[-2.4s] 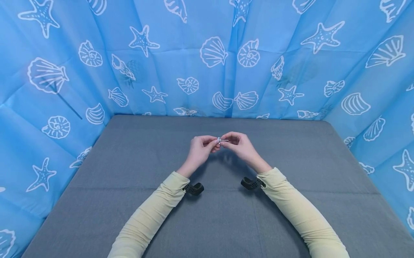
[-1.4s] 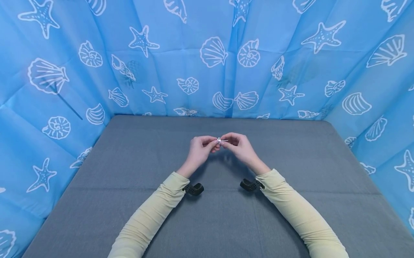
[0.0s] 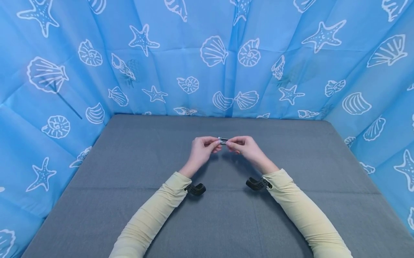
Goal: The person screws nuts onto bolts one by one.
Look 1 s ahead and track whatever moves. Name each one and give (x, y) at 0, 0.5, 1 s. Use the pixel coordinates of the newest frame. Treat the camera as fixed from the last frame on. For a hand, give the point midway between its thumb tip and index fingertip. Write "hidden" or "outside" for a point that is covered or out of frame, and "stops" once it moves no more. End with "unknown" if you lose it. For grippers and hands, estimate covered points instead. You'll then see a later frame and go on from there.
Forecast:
silver bolt: (223, 142) (224, 150) (225, 150)
silver hex nut: (221, 141) (222, 149) (223, 149)
left hand: (225, 141) (226, 150) (226, 149)

